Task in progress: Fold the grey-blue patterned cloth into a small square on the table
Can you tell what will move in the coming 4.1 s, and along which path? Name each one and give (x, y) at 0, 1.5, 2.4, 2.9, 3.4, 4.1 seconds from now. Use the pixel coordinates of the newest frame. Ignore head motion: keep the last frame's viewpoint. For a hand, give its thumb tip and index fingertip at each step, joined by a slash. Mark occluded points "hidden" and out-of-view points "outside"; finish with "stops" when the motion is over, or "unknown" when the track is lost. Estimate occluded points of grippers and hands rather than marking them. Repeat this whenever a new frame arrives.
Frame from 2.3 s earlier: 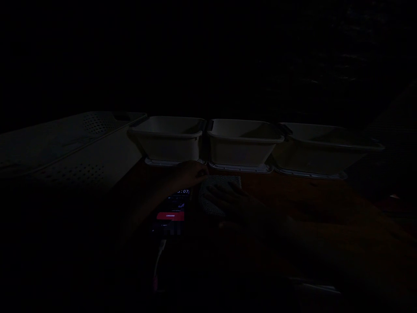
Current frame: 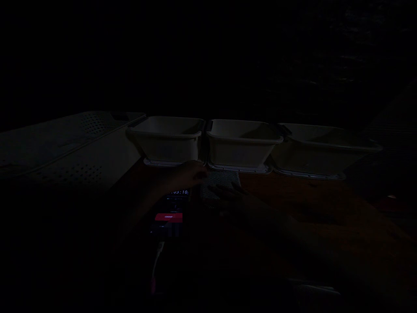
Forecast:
right hand: (220, 215)/(206, 202) (221, 203)/(208, 184) (214, 203)/(204, 180) (215, 211)/(205, 184) unknown

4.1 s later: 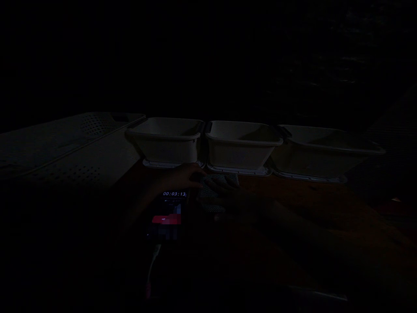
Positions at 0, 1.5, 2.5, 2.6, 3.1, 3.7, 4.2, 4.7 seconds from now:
right hand: (216, 220)/(200, 199) (210, 241)/(194, 221) (208, 205)/(206, 181) (208, 206)/(207, 181) (212, 207)/(215, 181) (226, 175)/(227, 173) (205, 200)/(205, 178) (206, 200)/(208, 179)

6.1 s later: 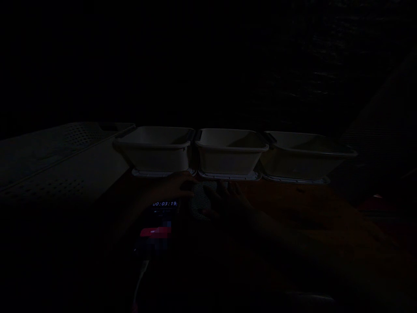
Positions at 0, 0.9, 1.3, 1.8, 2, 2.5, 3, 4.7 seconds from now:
right hand: (204, 213)/(206, 186) (201, 211)/(203, 186) (209, 210)/(212, 186) (216, 198)/(224, 180) (205, 205)/(202, 183) (196, 232)/(194, 197) (198, 238)/(200, 198) (206, 203)/(200, 188)

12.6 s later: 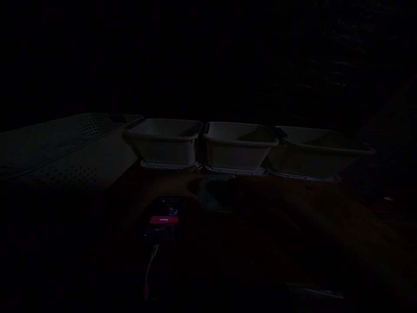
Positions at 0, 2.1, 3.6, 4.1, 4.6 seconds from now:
right hand: (229, 196)/(225, 196) (239, 191)/(229, 177) unknown

